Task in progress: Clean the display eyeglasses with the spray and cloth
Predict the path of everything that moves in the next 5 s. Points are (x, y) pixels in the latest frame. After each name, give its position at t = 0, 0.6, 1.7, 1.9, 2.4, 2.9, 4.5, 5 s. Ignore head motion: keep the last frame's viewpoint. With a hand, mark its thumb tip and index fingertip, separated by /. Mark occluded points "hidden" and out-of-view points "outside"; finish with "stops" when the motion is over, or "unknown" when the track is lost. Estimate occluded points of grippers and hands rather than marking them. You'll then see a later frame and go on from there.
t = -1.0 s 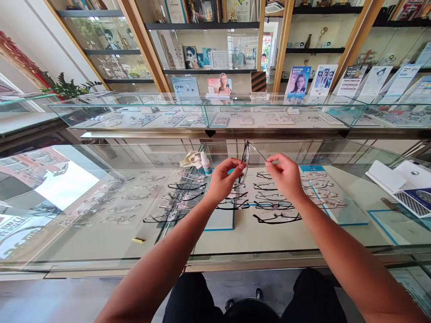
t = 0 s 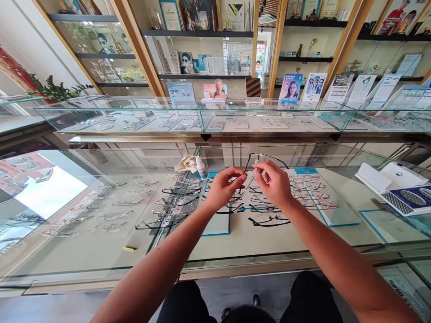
thin round-framed eyeglasses: (246, 170) (227, 164) (245, 168) (251, 164) (258, 162) (260, 159) (242, 172) (256, 159)
small white spray bottle: (201, 167) (201, 167) (201, 167) (201, 167) (200, 163) (201, 154) hidden (232, 174)
left hand: (249, 177)/(245, 178) (232, 162)/(225, 166) (245, 174)/(246, 176) (243, 172)/(246, 173) (215, 170)/(212, 163) (211, 160)/(209, 144) unknown
right hand: (256, 171)/(252, 168) (258, 171)/(258, 176) (241, 183)/(240, 176) (246, 178)/(241, 170) (254, 171)/(248, 162) (256, 168)/(250, 160) (245, 182)/(233, 179) (256, 166)/(246, 161)

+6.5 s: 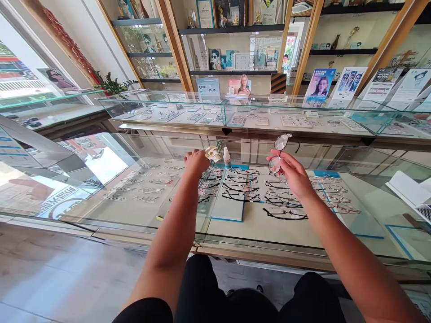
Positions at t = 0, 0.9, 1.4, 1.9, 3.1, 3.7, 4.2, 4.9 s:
beige cleaning cloth: (213, 154) (200, 128) (219, 141) (250, 164) (268, 183) (262, 185) (265, 171) (273, 171)
left hand: (209, 161)/(210, 155) (195, 120)/(197, 122) unknown
right hand: (279, 158)/(270, 153) (276, 156)/(268, 151) (279, 154)/(270, 150) (279, 155)/(269, 150) (287, 155)/(274, 149) (286, 156)/(274, 150) (278, 157)/(269, 158) (276, 160)/(266, 157)

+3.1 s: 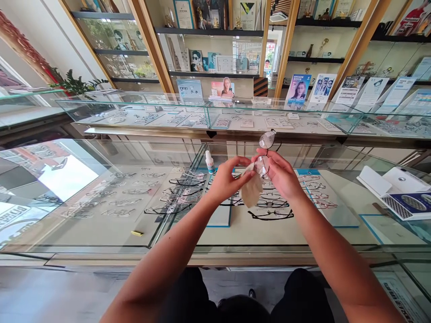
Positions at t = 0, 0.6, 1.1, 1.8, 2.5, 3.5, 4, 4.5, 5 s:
thin round-framed eyeglasses: (265, 153) (265, 153) (261, 156) (259, 157) (256, 158) stops
beige cleaning cloth: (251, 187) (245, 189) (247, 175) (255, 175) (249, 180) (251, 176) (254, 182) stops
left hand: (255, 172)/(251, 165) (253, 167)/(249, 174) (248, 162)/(238, 169) (254, 169)/(249, 176) (252, 166)/(246, 168) (260, 177)/(261, 172) (263, 182)/(259, 180) (258, 169)/(255, 178) (259, 171)/(257, 181)
right hand: (268, 158)/(256, 152) (267, 159)/(256, 153) (260, 161)/(252, 161) (257, 163)/(249, 160) (256, 167)/(246, 161) (258, 164)/(248, 167) (258, 165)/(247, 167) (256, 167)/(242, 166) (260, 164)/(252, 165)

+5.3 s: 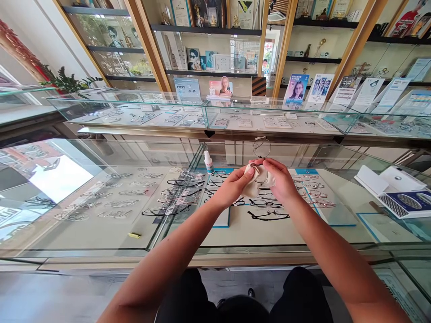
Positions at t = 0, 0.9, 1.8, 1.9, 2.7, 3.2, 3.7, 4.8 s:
thin round-framed eyeglasses: (261, 159) (267, 156) (267, 156) (267, 156) (260, 165) (252, 172) (261, 167) (269, 161)
beige cleaning cloth: (255, 180) (253, 178) (256, 177) (256, 177) (243, 184) (229, 193) (245, 190) (244, 178)
left hand: (257, 167)/(260, 176) (243, 164)/(246, 164) (252, 170)/(255, 169) (252, 171)/(256, 168) (241, 163)/(242, 168) (226, 157)/(220, 171) (236, 162)/(225, 171) (244, 163)/(238, 167)
right hand: (263, 161)/(257, 164) (267, 157)/(262, 159) (267, 158)/(260, 162) (267, 158)/(259, 162) (263, 165)/(257, 170) (255, 174)/(250, 180) (265, 168)/(260, 171) (273, 161)/(270, 163)

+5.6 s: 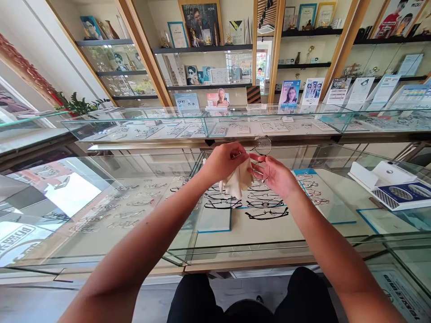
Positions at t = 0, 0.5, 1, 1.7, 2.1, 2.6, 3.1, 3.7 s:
thin round-framed eyeglasses: (263, 156) (269, 152) (268, 155) (265, 160) (269, 157) (257, 162) stops
beige cleaning cloth: (238, 178) (232, 184) (241, 182) (247, 194) (242, 173) (246, 181) (250, 178) (252, 180)
left hand: (247, 157)/(244, 160) (246, 173)/(237, 170) (244, 167)/(234, 178) (242, 164)/(237, 173) (243, 158)/(238, 162) (247, 168)/(243, 172) (245, 168)/(241, 170) (259, 180)/(257, 181)
right hand: (266, 158)/(261, 160) (271, 155)/(266, 157) (270, 157)/(265, 160) (268, 158)/(263, 163) (270, 156)/(266, 160) (257, 162)/(253, 162) (257, 162)/(253, 163) (254, 166)/(248, 167)

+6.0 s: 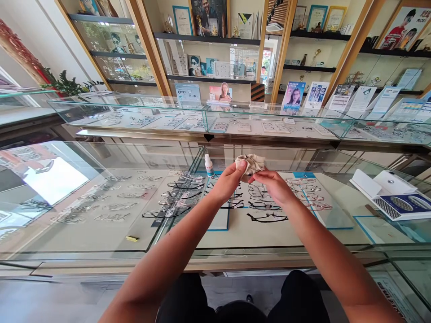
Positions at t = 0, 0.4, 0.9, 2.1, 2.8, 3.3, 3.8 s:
thin round-framed eyeglasses: (251, 168) (250, 170) (244, 174) (251, 179) (246, 173) (250, 173) (248, 180)
left hand: (246, 159)/(250, 172) (259, 171)/(252, 174) (247, 160)/(245, 165) (252, 163)/(252, 168) (252, 163)/(247, 164) (255, 172)/(251, 165) (248, 160)/(246, 170)
right hand: (252, 174)/(249, 180) (250, 175)/(248, 183) (254, 171)/(250, 173) (264, 164)/(262, 178) (251, 176)/(248, 179) (251, 174)/(249, 176) (246, 182)/(244, 183)

